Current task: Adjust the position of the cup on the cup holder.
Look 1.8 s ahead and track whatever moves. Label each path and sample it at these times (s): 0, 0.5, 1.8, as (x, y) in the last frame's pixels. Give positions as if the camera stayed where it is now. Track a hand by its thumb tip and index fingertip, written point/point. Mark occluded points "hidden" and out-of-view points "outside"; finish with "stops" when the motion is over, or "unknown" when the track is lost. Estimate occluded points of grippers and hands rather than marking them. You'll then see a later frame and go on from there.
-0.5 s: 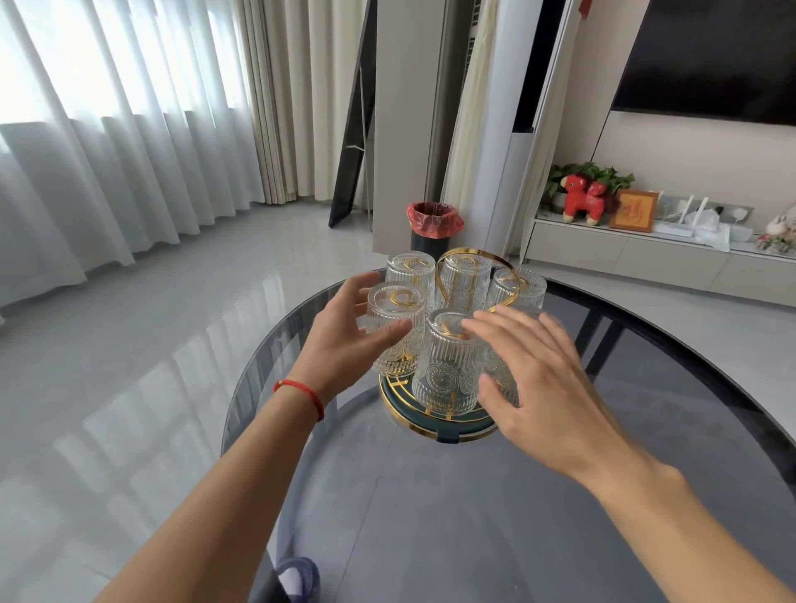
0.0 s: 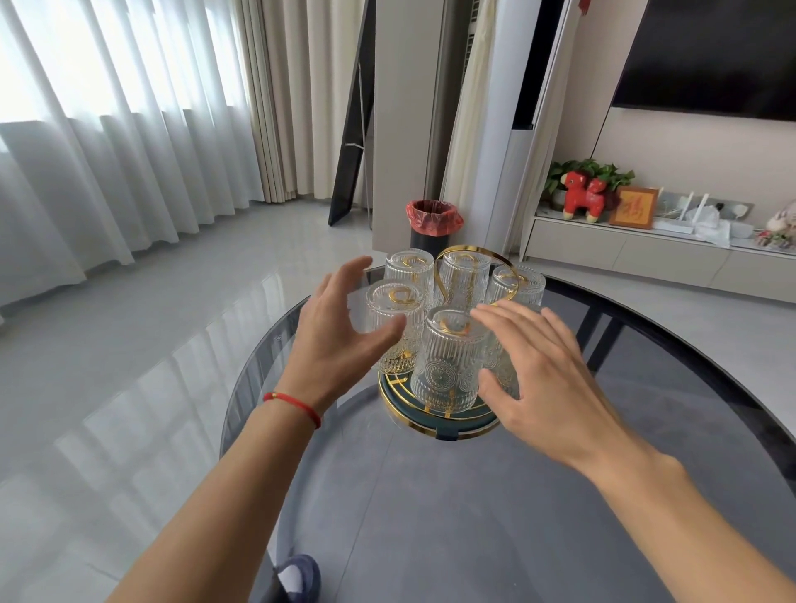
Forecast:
left hand: (405, 318)/(373, 262) (462, 383)/(465, 339) (448, 379)/(458, 343)
right hand: (481, 369)/(470, 311) (477, 371)/(463, 318) (488, 365)/(464, 325)

